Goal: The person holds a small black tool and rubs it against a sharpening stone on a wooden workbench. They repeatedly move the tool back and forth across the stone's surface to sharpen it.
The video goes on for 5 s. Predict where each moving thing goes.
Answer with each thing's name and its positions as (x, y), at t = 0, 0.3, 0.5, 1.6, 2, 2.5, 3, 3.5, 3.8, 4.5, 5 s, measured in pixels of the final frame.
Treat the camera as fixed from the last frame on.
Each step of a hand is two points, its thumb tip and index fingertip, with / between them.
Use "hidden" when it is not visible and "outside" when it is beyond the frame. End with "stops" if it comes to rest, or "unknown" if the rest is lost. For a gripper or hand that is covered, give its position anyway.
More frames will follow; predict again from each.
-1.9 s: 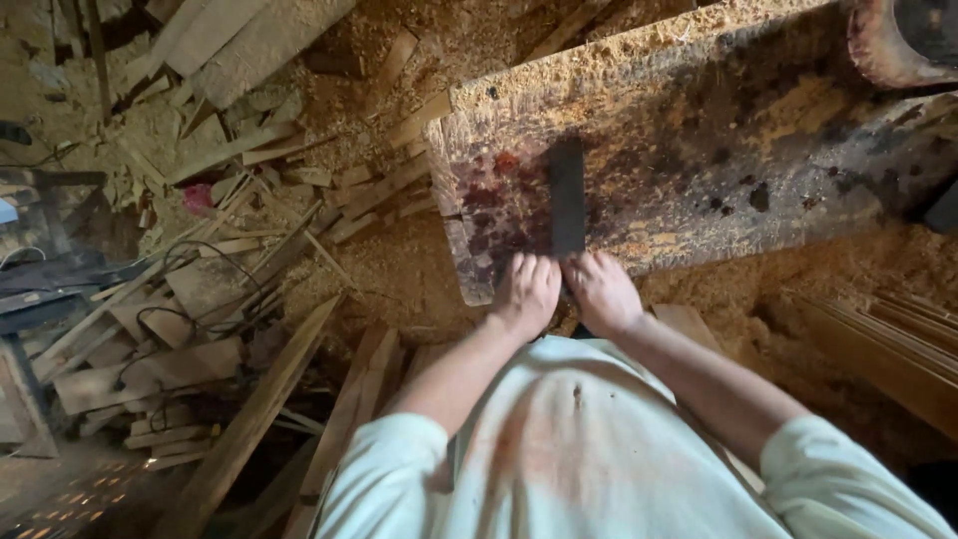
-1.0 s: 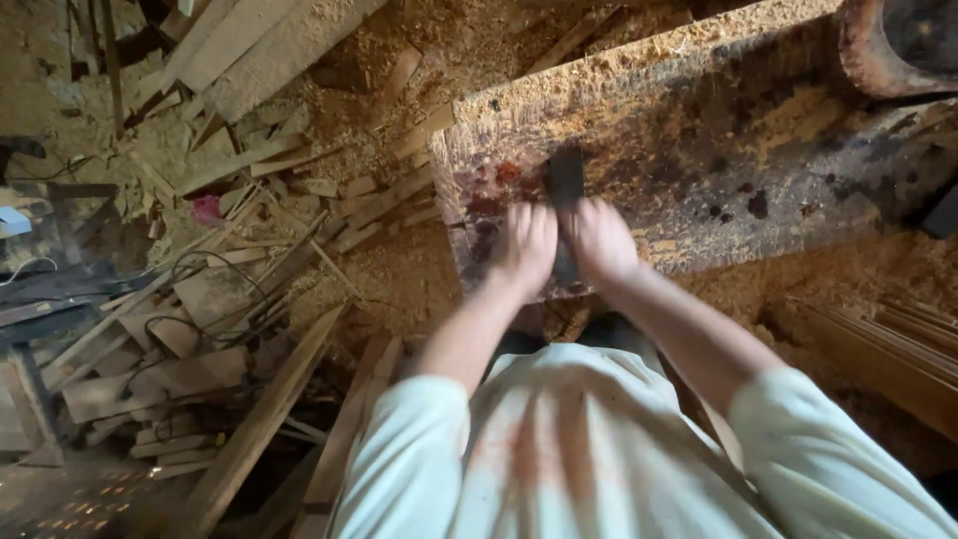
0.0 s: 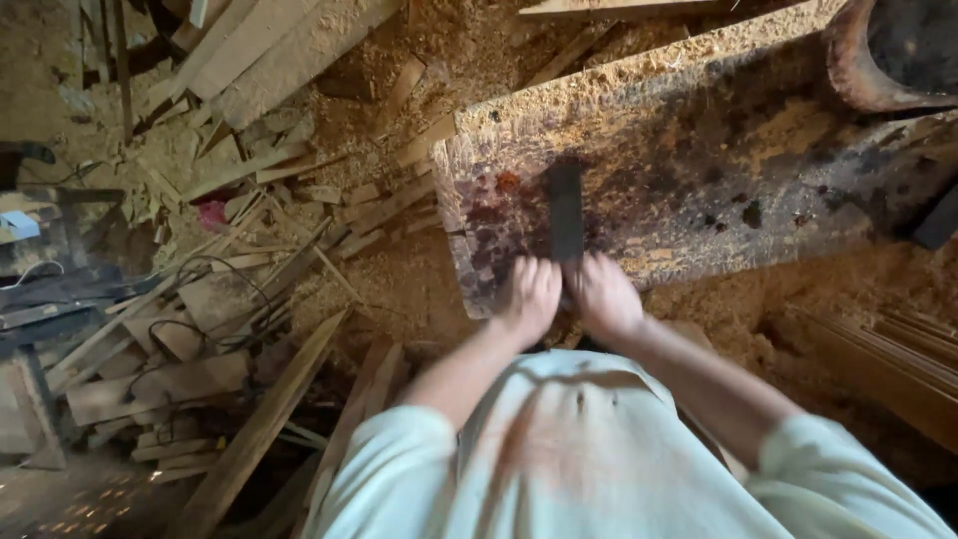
small dark metal blade: (569, 268) (560, 212) (561, 263) (585, 278) (584, 278) (583, 256) (587, 205) (591, 214) (554, 215) (568, 270) (557, 222)
left hand: (555, 270)/(555, 264) (550, 224)/(547, 225) (549, 260)/(545, 258) (576, 273)/(578, 271) (571, 273)/(577, 264) (572, 261)/(576, 251) (571, 214)/(575, 209) (576, 225)/(581, 217) (546, 227)/(543, 221) (561, 271)/(559, 270) (549, 236)/(546, 234)
right hand: (579, 282)/(570, 263) (570, 237)/(565, 222) (569, 283)/(563, 261) (602, 294)/(594, 272) (599, 288)/(589, 267) (599, 279)/(589, 261) (602, 225)/(599, 214) (600, 243)/(596, 231) (572, 238)/(565, 226) (576, 290)/(574, 269) (572, 245)/(568, 234)

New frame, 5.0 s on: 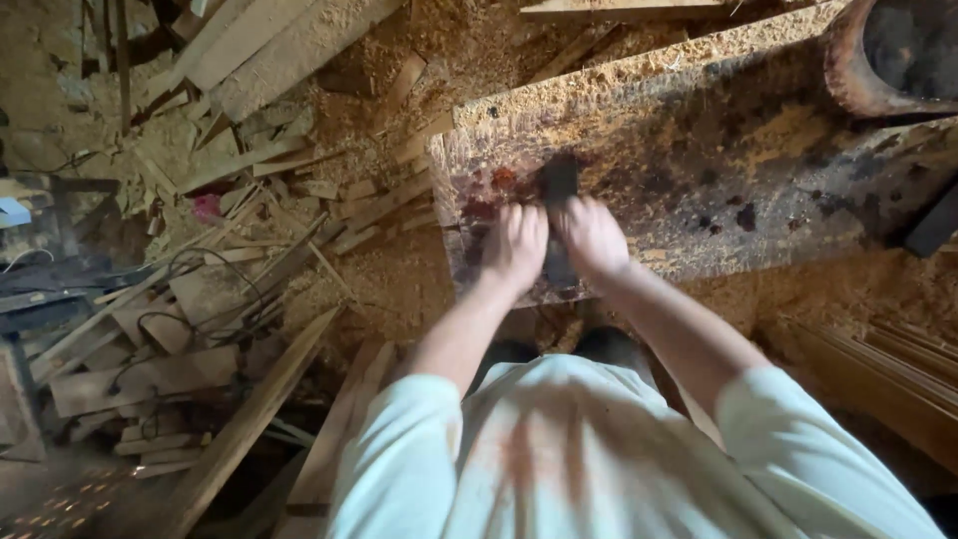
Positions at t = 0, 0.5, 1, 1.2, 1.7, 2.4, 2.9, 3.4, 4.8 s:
small dark metal blade: (552, 214) (576, 199) (571, 236) (572, 235) (577, 203) (570, 266) (567, 227) (579, 200) (560, 224)
left hand: (544, 227)/(541, 225) (561, 214)/(562, 209) (558, 238)/(560, 234) (558, 240)/(562, 235) (560, 214)/(565, 205) (555, 269)/(559, 262) (550, 239)/(559, 228) (560, 211)/(566, 203) (547, 230)/(550, 224)
right hand: (567, 238)/(563, 227) (583, 236)/(583, 213) (586, 257)/(575, 238) (586, 260)/(577, 244) (591, 230)/(583, 205) (574, 290)/(575, 262) (581, 258)/(575, 233) (586, 225)/(581, 207) (573, 248)/(566, 230)

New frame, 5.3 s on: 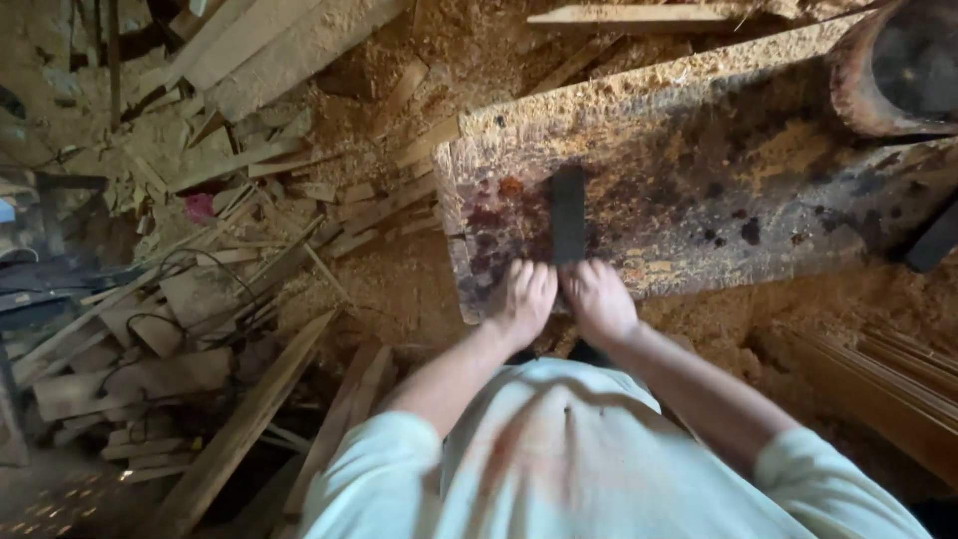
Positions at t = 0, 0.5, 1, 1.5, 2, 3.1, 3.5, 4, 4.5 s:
small dark metal blade: (560, 271) (570, 287) (585, 266) (583, 231) (555, 221) (573, 284) (585, 275) (582, 286) (569, 274)
left hand: (552, 274)/(552, 271) (562, 290)/(562, 284) (573, 270)/(577, 265) (569, 247)/(572, 238) (545, 237)/(550, 225) (562, 285)/(564, 277) (574, 277)/(575, 276) (576, 288)/(576, 281) (559, 283)/(561, 272)
right hand: (572, 296)/(568, 271) (579, 312)/(578, 285) (588, 292)/(590, 268) (593, 270)/(589, 238) (572, 248)/(561, 226) (589, 304)/(576, 278) (596, 301)/(590, 271) (587, 315)/(589, 282) (574, 301)/(573, 273)

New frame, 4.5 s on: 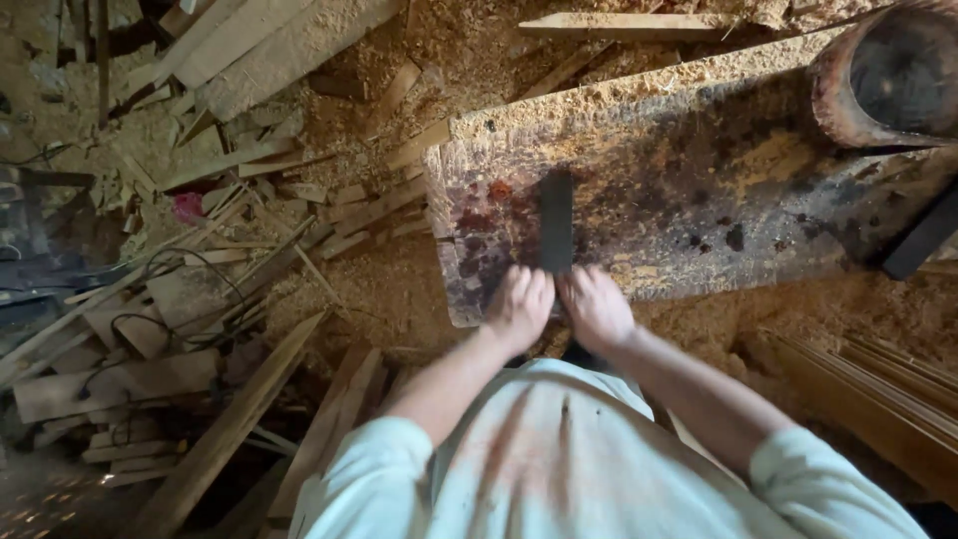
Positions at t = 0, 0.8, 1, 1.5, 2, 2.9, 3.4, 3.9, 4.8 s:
small dark metal blade: (558, 279) (556, 283) (550, 218) (561, 219) (560, 251) (560, 267) (545, 288) (565, 270) (573, 251)
left hand: (547, 287)/(550, 277) (548, 292)/(547, 291) (543, 228)/(544, 225) (549, 238)/(552, 229) (550, 257)/(551, 251) (551, 271)/(552, 264) (541, 287)/(541, 282) (555, 275)/(556, 270) (557, 261)/(562, 249)
right hand: (563, 306)/(562, 278) (564, 313)/(559, 289) (563, 244)/(556, 223) (570, 251)/(565, 229) (564, 271)/(563, 253) (565, 287)/(564, 272) (561, 306)/(554, 286) (567, 297)/(568, 270) (579, 280)/(576, 259)

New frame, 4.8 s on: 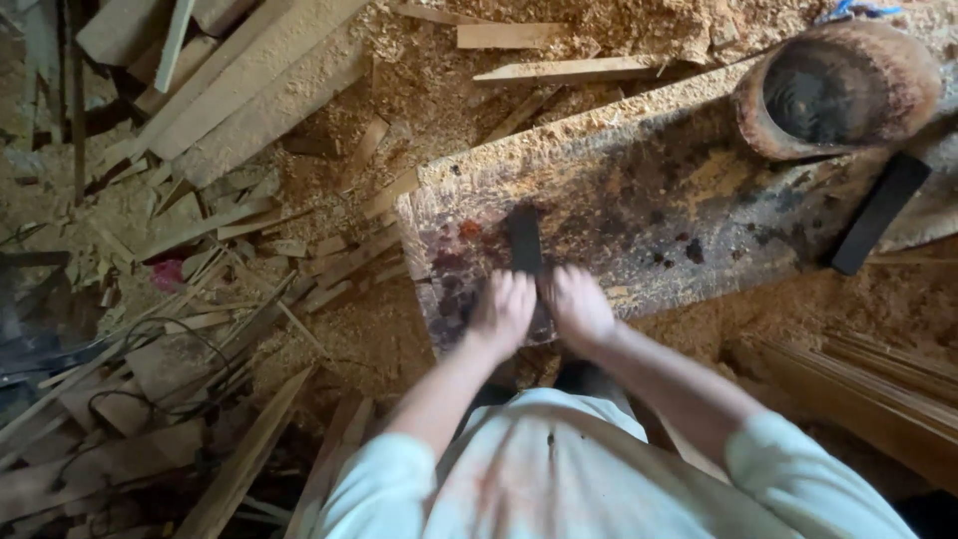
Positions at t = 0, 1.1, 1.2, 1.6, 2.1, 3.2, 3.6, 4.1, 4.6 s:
small dark metal blade: (543, 281) (550, 265) (548, 307) (544, 296) (539, 292) (541, 249) (534, 240) (539, 271) (534, 312)
left hand: (528, 293)/(532, 281) (535, 273)/(535, 272) (532, 308)/(535, 308) (523, 303)/(531, 289) (523, 295)/(526, 291) (521, 268)/(530, 251) (522, 258)/(527, 250) (518, 288)/(523, 278) (517, 322)/(524, 307)
right hand: (553, 309)/(548, 289) (559, 295)/(553, 272) (559, 330)/(551, 308) (549, 308)/(554, 285) (543, 305)/(545, 299) (551, 276)/(545, 249) (549, 267)/(537, 245) (549, 291)/(541, 274) (543, 323)/(538, 310)

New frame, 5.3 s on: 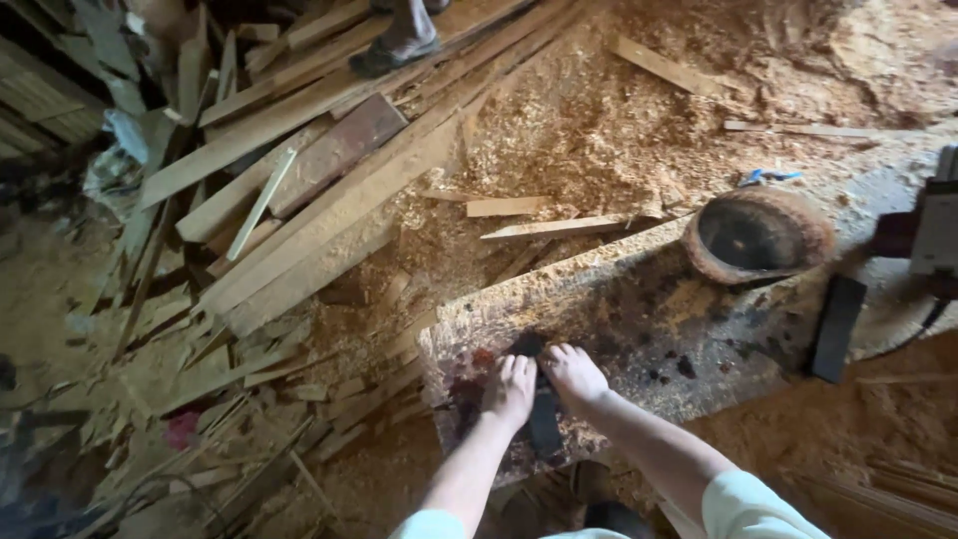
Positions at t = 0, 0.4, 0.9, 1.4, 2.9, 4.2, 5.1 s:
small dark metal blade: (539, 361) (541, 360) (539, 361) (528, 394) (556, 402) (560, 382) (547, 376)
left hand: (527, 376)/(531, 372) (524, 375)/(534, 363) (531, 378)/(530, 374) (521, 400)/(520, 405) (545, 411)/(549, 403) (546, 397)/(553, 383) (536, 386)/(538, 376)
right hand: (555, 385)/(545, 369) (560, 388)/(547, 370) (550, 382)/(543, 373) (548, 410)/(535, 395) (574, 427)/(568, 414) (571, 406)/(568, 392) (565, 397)/(559, 383)

